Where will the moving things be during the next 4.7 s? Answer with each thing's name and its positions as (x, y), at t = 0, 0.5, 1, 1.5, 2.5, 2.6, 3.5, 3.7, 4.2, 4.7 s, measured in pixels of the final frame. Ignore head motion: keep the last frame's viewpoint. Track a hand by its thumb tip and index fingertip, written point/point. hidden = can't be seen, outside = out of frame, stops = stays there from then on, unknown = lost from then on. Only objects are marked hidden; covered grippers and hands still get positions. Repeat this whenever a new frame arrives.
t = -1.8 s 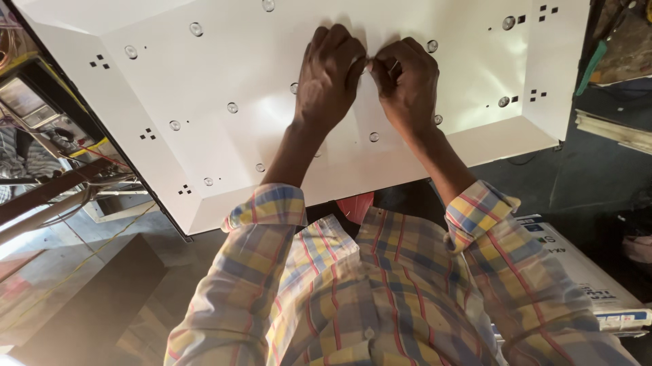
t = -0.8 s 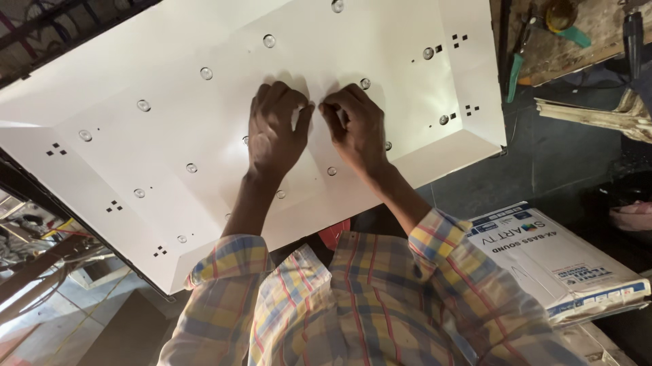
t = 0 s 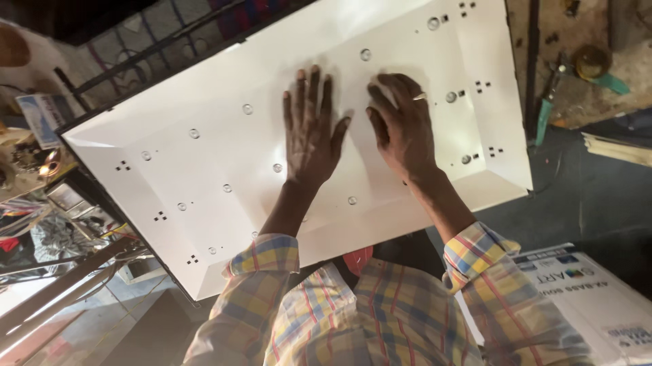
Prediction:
white perforated reflector sheet: (304, 155) (298, 152) (296, 152) (299, 152) (313, 151) (314, 150) (323, 139) (324, 142) (329, 143) (327, 150)
left hand: (345, 114)/(326, 77) (311, 111)/(295, 75) (309, 113)/(299, 81) (271, 91)/(240, 51) (331, 11)/outside (331, 9)/outside (405, 35)/(404, 14) (431, 36)/(427, 31) (459, 18)/(454, 16) (458, 22)/(452, 19)
right hand: (370, 109)/(370, 88) (318, 109)/(311, 74) (315, 106)/(309, 75) (309, 112)/(304, 70) outside outside (473, 8)/outside (472, 17)/outside (466, 29)/outside (465, 37)/outside

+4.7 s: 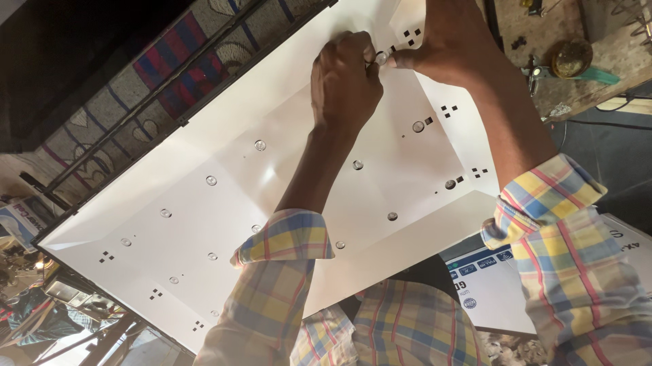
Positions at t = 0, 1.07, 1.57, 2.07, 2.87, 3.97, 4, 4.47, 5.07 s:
white perforated reflector sheet: (280, 215) (284, 215) (292, 216) (281, 220) (272, 215) (287, 213) (288, 213) (288, 211) (293, 210)
left hand: (374, 60)/(364, 63) (372, 59)/(363, 55) (364, 63)/(359, 61) (318, 104)/(315, 91) (300, 180)/(296, 168) (432, 209)/(437, 171) (432, 208)/(438, 170) (436, 209)/(438, 169) (425, 163)/(423, 125)

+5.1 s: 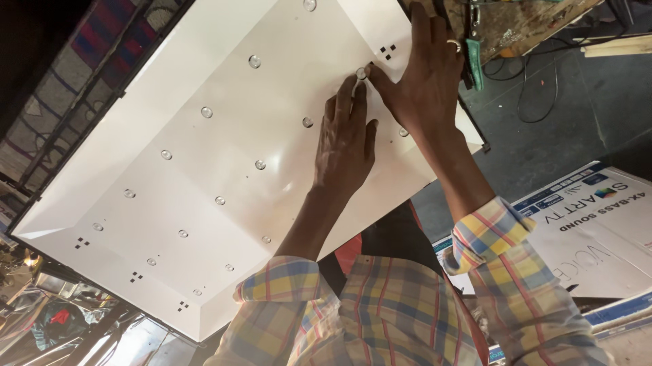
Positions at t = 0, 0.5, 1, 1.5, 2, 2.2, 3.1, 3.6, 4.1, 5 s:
white perforated reflector sheet: (239, 183) (238, 182) (235, 186) (238, 186) (244, 185) (242, 185) (258, 186) (258, 184) (264, 174) (252, 191)
left hand: (371, 124)/(359, 82) (359, 104)/(354, 71) (358, 102)/(359, 68) (362, 104)/(359, 61) (375, 115)/(355, 63) (389, 128)/(350, 61) (407, 116)/(365, 58) (403, 109)/(376, 58) (324, 199)/(295, 164) (313, 200)/(270, 176)
right hand: (376, 72)/(418, 5) (375, 71)/(412, 17) (374, 82)/(405, 18) (380, 70)/(410, 10) (413, 87)/(449, 21) (457, 114)/(497, 63) (411, 176)/(430, 150) (403, 174)/(411, 158) (384, 190)/(390, 168) (360, 248)/(372, 251)

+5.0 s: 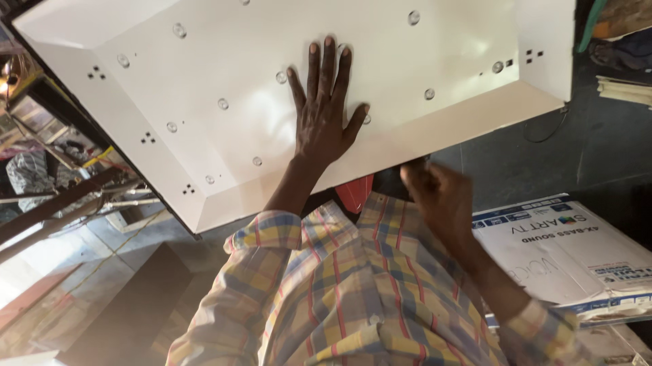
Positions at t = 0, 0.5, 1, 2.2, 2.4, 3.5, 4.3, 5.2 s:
white perforated reflector sheet: (313, 63) (312, 62) (308, 65) (293, 86) (283, 95) (288, 66) (296, 65) (311, 55)
left hand: (367, 101)/(344, 48) (370, 98)/(340, 47) (356, 128)/(332, 76) (312, 205)/(299, 167) (315, 211)/(290, 165) (322, 61)/(318, 47) (325, 66)/(303, 16) (409, 128)/(422, 83)
right hand: (400, 164)/(408, 173) (374, 114)/(384, 119) (369, 124)/(375, 114) (319, 182)/(309, 157) (330, 142)/(325, 122) (333, 42)/(335, 45) (349, 68)/(338, 46) (437, 81)/(448, 77)

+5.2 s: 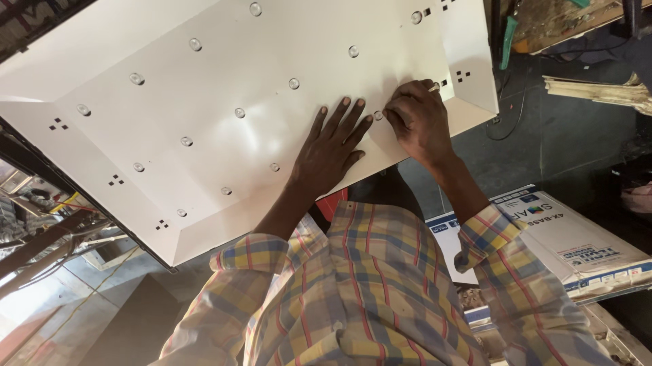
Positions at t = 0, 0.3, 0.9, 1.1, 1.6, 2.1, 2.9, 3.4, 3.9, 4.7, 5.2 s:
white perforated reflector sheet: (267, 99) (265, 99) (266, 100) (263, 101) (235, 109) (211, 114) (165, 139) (157, 142) (165, 136) (159, 128) (149, 133)
left hand: (365, 154)/(371, 115) (369, 154)/(378, 113) (368, 155)/(379, 118) (368, 155)/(377, 118) (253, 178)/(239, 156) (153, 230)/(69, 235) (133, 214)/(74, 217) (133, 211)/(77, 215) (145, 209)/(75, 215) (144, 208)/(79, 210) (155, 199)/(71, 209)
right hand: (384, 112)/(392, 109) (383, 110)/(390, 110) (388, 112)/(393, 111) (393, 112)/(394, 114) (368, 117)/(367, 119) (368, 112)/(366, 114) (194, 215)/(183, 212) (174, 211)/(163, 212) (190, 198)/(175, 202) (189, 210)/(171, 211) (185, 196)/(160, 200)

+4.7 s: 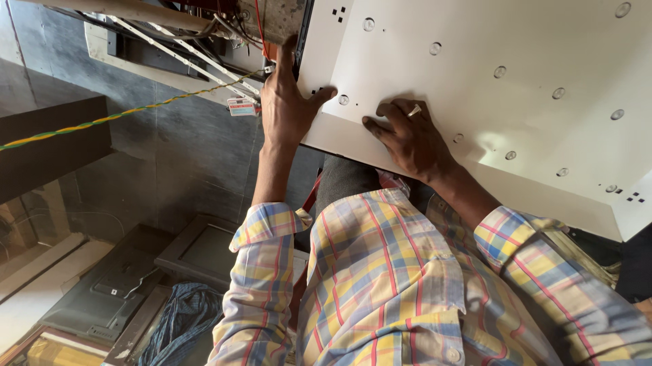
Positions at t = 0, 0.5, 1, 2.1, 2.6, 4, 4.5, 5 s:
white perforated reflector sheet: (529, 82) (512, 76) (491, 59) (498, 71) (507, 66) (518, 60) (520, 51) (525, 47)
left hand: (337, 92)/(294, 36) (348, 93)/(290, 27) (341, 78)/(287, 26) (363, 33)/outside (366, 30)/outside outside outside outside
right hand: (381, 135)/(366, 121) (380, 118)/(362, 101) (376, 107)/(353, 92) (384, 73)/(370, 51) (387, 79)/(371, 56) (392, 1)/outside outside outside

